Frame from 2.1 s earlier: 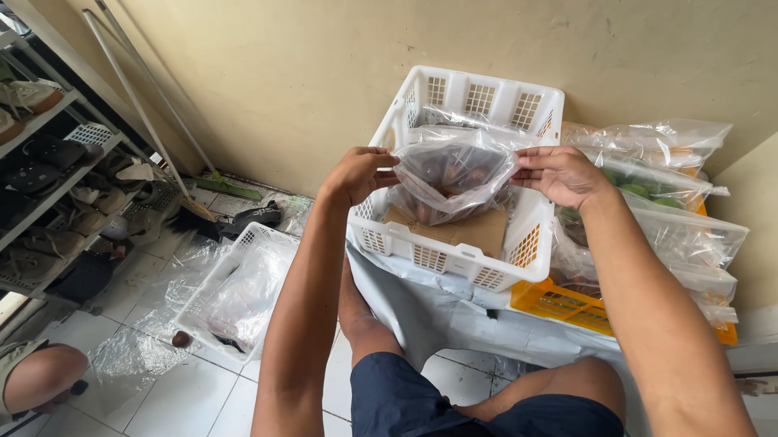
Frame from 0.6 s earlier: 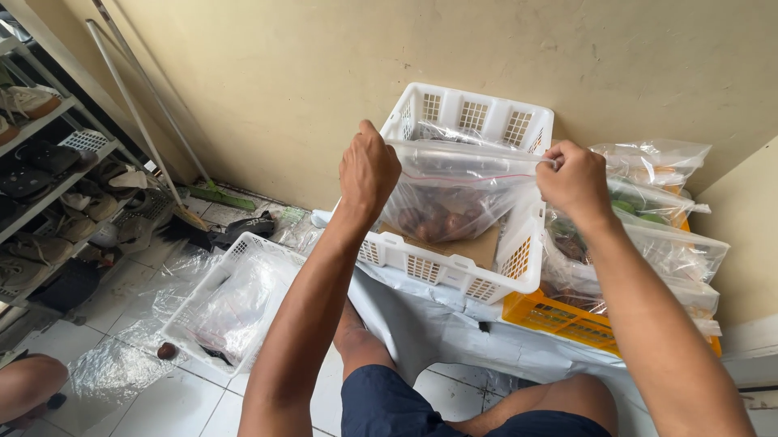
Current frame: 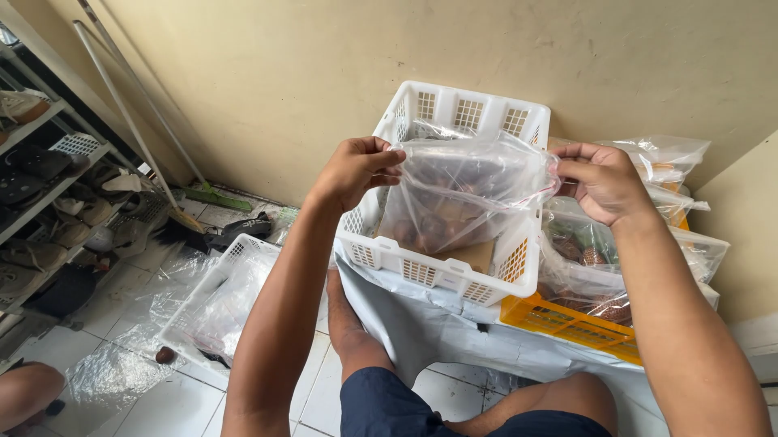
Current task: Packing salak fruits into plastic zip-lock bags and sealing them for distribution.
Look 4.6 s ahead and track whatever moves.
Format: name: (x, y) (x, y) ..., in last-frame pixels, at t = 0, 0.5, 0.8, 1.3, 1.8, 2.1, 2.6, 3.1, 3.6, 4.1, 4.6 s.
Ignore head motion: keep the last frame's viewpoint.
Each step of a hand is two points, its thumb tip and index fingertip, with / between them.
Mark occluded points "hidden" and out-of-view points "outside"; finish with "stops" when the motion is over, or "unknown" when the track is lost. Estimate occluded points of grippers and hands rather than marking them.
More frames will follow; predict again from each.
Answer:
clear zip-lock bag of salak fruits: (455, 198) (461, 192) (468, 193) (474, 198) (467, 200) (473, 200) (467, 204) (462, 202) (454, 181) (446, 176) (435, 178)
left hand: (401, 153)/(389, 156) (396, 151)/(389, 152) (417, 161)/(414, 161) (423, 183)/(410, 186) (405, 158)/(402, 160) (414, 177)/(417, 160) (385, 170)/(389, 166) (382, 139)/(400, 139) (355, 124)/(353, 140) (360, 103)/(362, 64) (372, 156)/(372, 153)
right hand: (557, 167)/(554, 156) (569, 163)/(566, 162) (572, 165)/(562, 155) (554, 181)/(565, 173) (596, 153)/(595, 160) (593, 154)/(596, 157) (602, 163)/(610, 160) (599, 172)/(603, 164) (568, 112)/(568, 109) (553, 111)/(557, 101) (487, 192)/(489, 183)

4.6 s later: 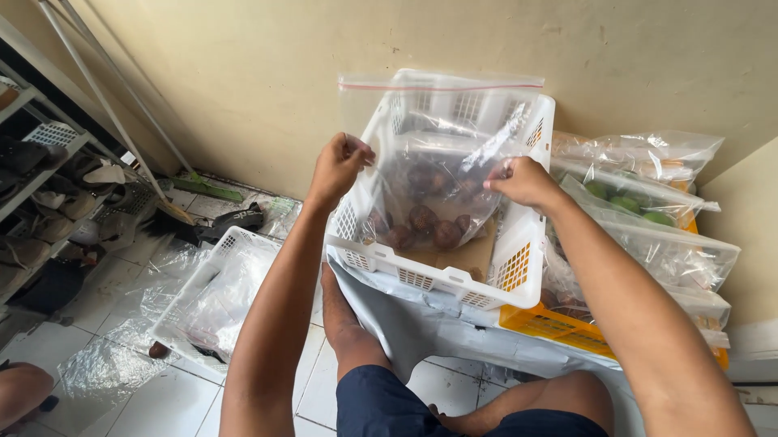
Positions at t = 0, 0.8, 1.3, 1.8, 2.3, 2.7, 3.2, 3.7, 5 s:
clear zip-lock bag of salak fruits: (434, 172) (428, 164) (430, 160) (438, 157) (440, 164) (436, 177) (437, 159) (442, 175) (455, 177)
left hand: (366, 150)/(366, 146) (385, 197)/(381, 195) (360, 147)/(360, 150) (371, 148)/(369, 138) (374, 154)/(370, 148) (385, 199)/(388, 184) (362, 162)/(372, 155) (364, 159)/(370, 149) (383, 145)/(390, 130)
right hand: (489, 187)/(490, 177) (478, 188)/(478, 180) (512, 137)/(515, 143) (524, 139)/(517, 141) (528, 139)/(522, 141) (502, 152)/(497, 156) (514, 146)/(515, 145) (529, 142)/(530, 139) (562, 130)/(566, 111)

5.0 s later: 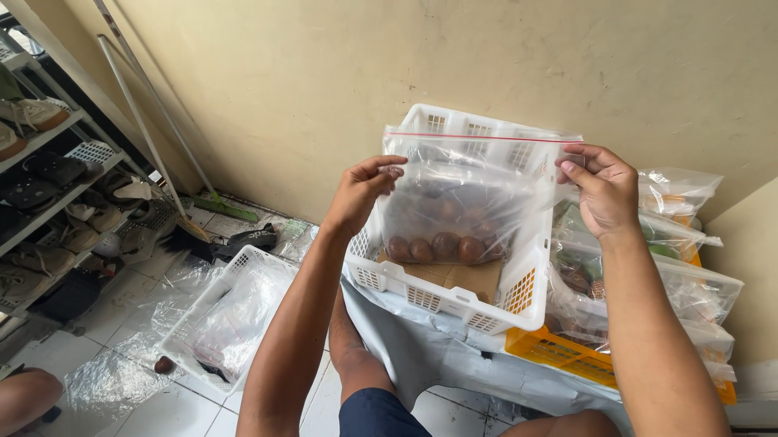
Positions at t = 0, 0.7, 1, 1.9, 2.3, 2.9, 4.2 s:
clear zip-lock bag of salak fruits: (462, 204) (464, 215) (463, 217) (462, 217) (463, 217) (459, 219) (454, 230)
left hand: (396, 173)/(404, 160) (385, 165)/(396, 151) (387, 167)/(391, 165) (394, 168)/(391, 167) (383, 170)/(394, 175) (402, 178)/(400, 180) (399, 197)/(397, 208)
right hand: (561, 165)/(564, 148) (571, 175)/(574, 160) (579, 175)/(578, 173) (565, 181)/(567, 177) (582, 172)/(581, 162) (566, 181)/(564, 176) (502, 218)/(500, 200)

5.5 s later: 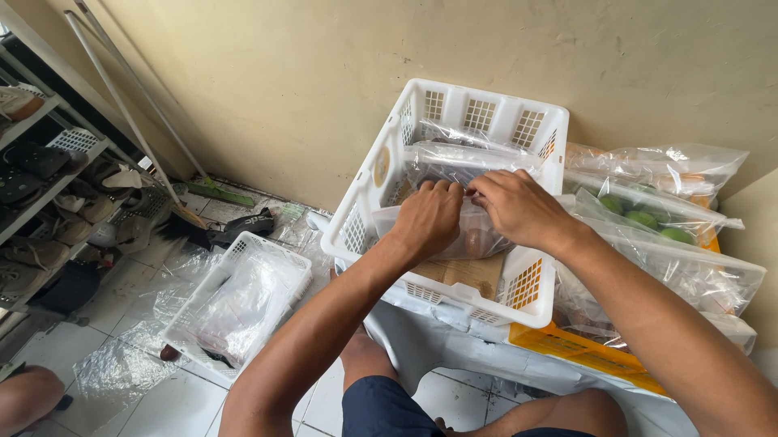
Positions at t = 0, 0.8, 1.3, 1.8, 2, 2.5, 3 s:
left hand: (457, 207)/(453, 202) (435, 209)/(441, 198) (439, 209)/(441, 200) (442, 226)/(437, 212) (434, 212)/(439, 207) (448, 231)/(437, 220) (431, 197)/(421, 186)
right hand: (474, 195)/(476, 203) (483, 200)/(470, 196) (471, 204)/(472, 209) (466, 224)/(462, 213) (469, 211)/(466, 213) (458, 230)/(457, 216) (470, 202)/(465, 211)

